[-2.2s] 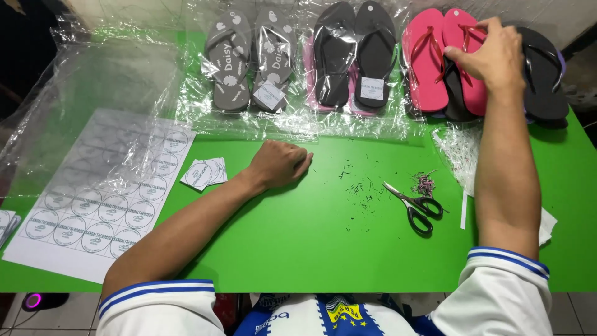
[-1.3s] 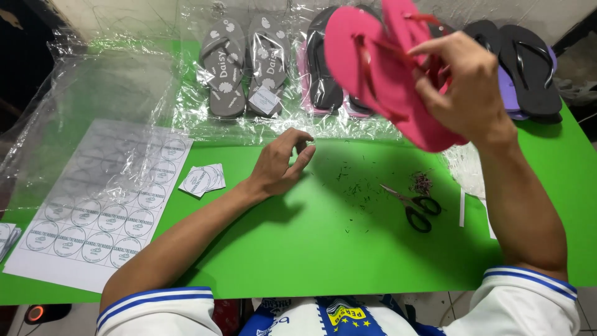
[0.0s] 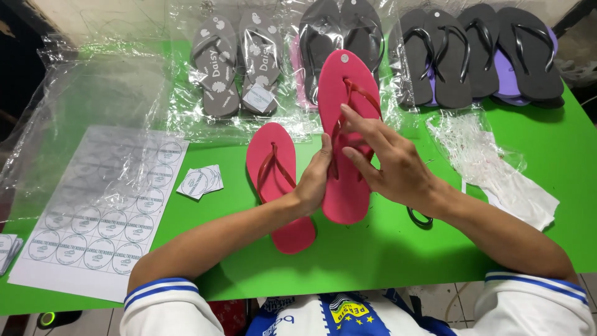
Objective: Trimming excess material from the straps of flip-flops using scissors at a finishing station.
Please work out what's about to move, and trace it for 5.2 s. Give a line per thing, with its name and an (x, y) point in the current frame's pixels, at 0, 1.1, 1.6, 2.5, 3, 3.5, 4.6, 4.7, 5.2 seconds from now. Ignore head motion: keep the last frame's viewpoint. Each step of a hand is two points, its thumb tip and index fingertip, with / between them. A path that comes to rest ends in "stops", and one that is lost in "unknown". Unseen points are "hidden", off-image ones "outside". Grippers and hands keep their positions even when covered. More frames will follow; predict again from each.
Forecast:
pink flip-flop with size sticker: (348, 136) (336, 135) (360, 152) (373, 158) (372, 152) (352, 174) (360, 185) (359, 183) (365, 183)
left hand: (330, 133)/(366, 148) (317, 134)/(356, 149) (364, 175)/(361, 153) (371, 190)/(354, 130) (343, 152)/(312, 106) (351, 160)/(324, 118) (343, 161)/(340, 127) (342, 159)/(337, 127) (334, 150)/(327, 114)
right hand: (348, 144)/(343, 112) (358, 204)/(349, 197) (358, 184)/(381, 132) (380, 166)/(390, 129) (371, 169)/(398, 123) (346, 198)/(341, 159) (386, 148)/(378, 106) (389, 141)/(387, 106) (381, 142)/(373, 125)

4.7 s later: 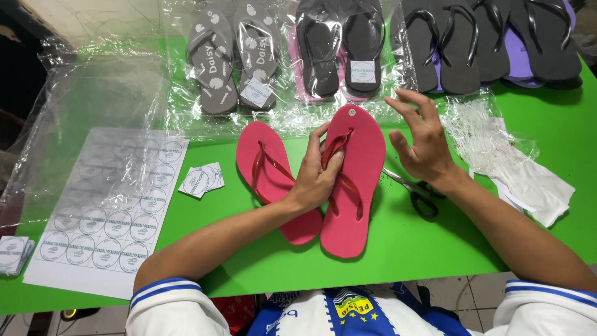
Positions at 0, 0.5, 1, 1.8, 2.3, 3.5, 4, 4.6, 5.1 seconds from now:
pink flip-flop with size sticker: (354, 180) (361, 179) (360, 200) stops
pink flip-flop without sticker: (276, 182) (276, 182) (275, 185) (359, 159) (349, 157) (360, 160) (386, 174) (372, 193) (400, 140)
left hand: (340, 153)/(334, 120) (331, 144)/(321, 107) (255, 168)/(260, 153) (373, 192)/(327, 94) (338, 158)/(331, 109) (352, 167)/(335, 122) (381, 209)/(374, 162) (343, 149)/(323, 86) (360, 203)/(379, 156)
right hand: (388, 132)/(385, 95) (381, 133)/(372, 115) (371, 142)/(368, 132) (391, 140)/(385, 127) (370, 169)/(380, 139) (387, 148)/(389, 99) (380, 167)/(393, 118) (373, 178)/(380, 127) (415, 120)/(426, 86)

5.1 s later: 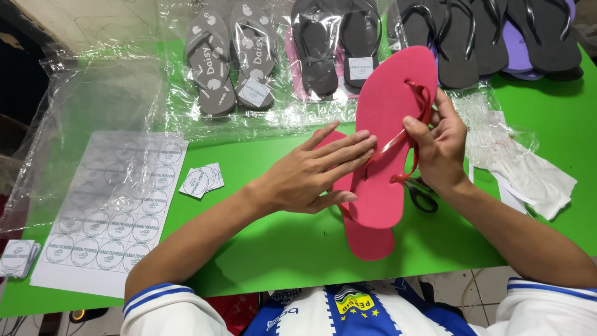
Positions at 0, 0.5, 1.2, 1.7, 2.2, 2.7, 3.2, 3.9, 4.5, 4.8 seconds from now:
pink flip-flop without sticker: (390, 136) (397, 120) (383, 109) (331, 105) (290, 125) (272, 104) (301, 118) (298, 121) (303, 122) (306, 120)
black-handled scissors: (418, 191) (418, 191) (418, 191) (418, 191) (418, 191) (418, 191) (418, 191) (408, 167) (374, 168) (363, 174)
left hand: (355, 201)/(374, 154) (368, 216)/(392, 181) (341, 138)/(340, 124) (313, 157)/(311, 86) (341, 164)/(322, 123) (305, 135)/(294, 101) (340, 168)/(333, 129) (336, 166)/(316, 120) (343, 169)/(328, 134) (346, 171)/(325, 128)
right hand: (410, 117)/(421, 83) (417, 106)/(431, 81) (417, 109)/(414, 97) (403, 116)/(396, 112) (361, 166)/(355, 153) (366, 173)/(365, 143) (353, 187)/(356, 171) (426, 185)/(414, 160) (377, 184)/(380, 157) (363, 188)/(369, 166)

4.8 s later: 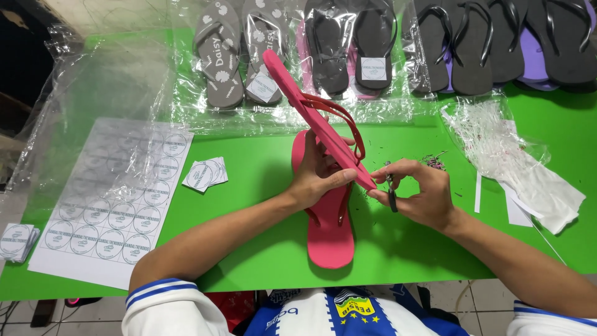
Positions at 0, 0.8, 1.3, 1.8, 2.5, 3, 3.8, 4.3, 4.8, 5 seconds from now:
pink flip-flop without sticker: (317, 121) (304, 117) (304, 114) (308, 114) (311, 117) (311, 117) (306, 117) stops
black-handled scissors: (391, 190) (384, 186) (385, 188) (384, 192) (379, 196) (387, 196) stops
left hand: (355, 175)/(335, 130) (347, 171)/(329, 124) (330, 159)/(331, 125) (332, 162)/(336, 130) (336, 165)/(340, 131) (336, 166)/(341, 132) (347, 177)/(335, 129) (350, 181)/(335, 133) (353, 186)/(335, 133) (355, 187)/(335, 133)
right hand: (371, 194)/(379, 172) (372, 200)/(380, 178) (376, 200)/(384, 180) (375, 200)/(381, 180) (370, 206)/(379, 182) (373, 201)/(382, 184) (369, 212)/(383, 188) (368, 210)/(382, 188) (368, 212)/(383, 190) (370, 207)/(384, 190)

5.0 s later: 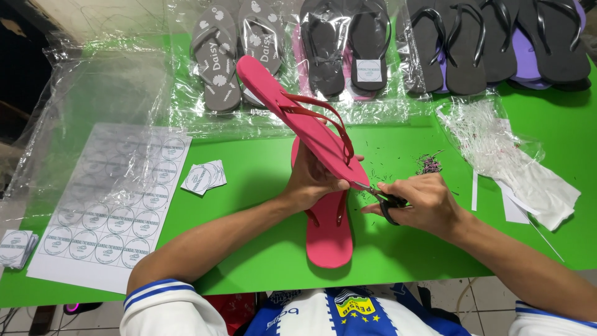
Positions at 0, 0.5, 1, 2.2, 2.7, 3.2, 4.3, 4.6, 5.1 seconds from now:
pink flip-flop without sticker: (302, 121) (301, 125) (301, 127) (301, 131) (304, 137) (305, 136) (309, 139) stops
left hand: (352, 187)/(333, 135) (354, 188)/(331, 135) (355, 187)/(332, 137) (357, 192)/(334, 145) (356, 196)/(339, 144) stops

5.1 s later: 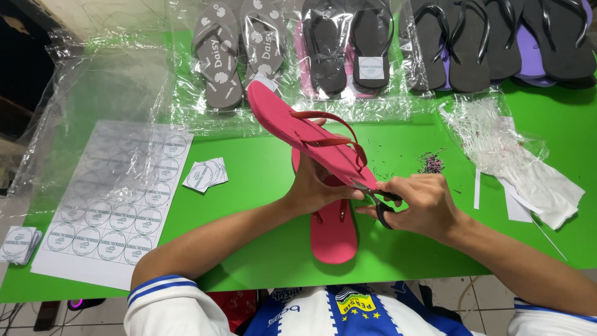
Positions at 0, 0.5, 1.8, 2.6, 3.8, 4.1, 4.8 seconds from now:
pink flip-flop without sticker: (312, 136) (312, 142) (316, 143) (316, 143) (338, 130) (333, 135) (320, 135)
black-handled scissors: (377, 197) (382, 195) (381, 197) (381, 196) (415, 176) (397, 187) (389, 185)
left hand: (361, 195)/(340, 142) (357, 193)/(343, 141) (361, 191)/(346, 138) (361, 192)/(346, 137) (358, 159)/(335, 149) (374, 205)/(336, 149) (360, 193)/(334, 151)
right hand: (364, 206)/(382, 189) (365, 207)/(384, 189) (369, 202)/(386, 192) (368, 202)/(386, 188) (396, 169)/(407, 159) (375, 181)/(388, 165) (371, 201)/(390, 173)

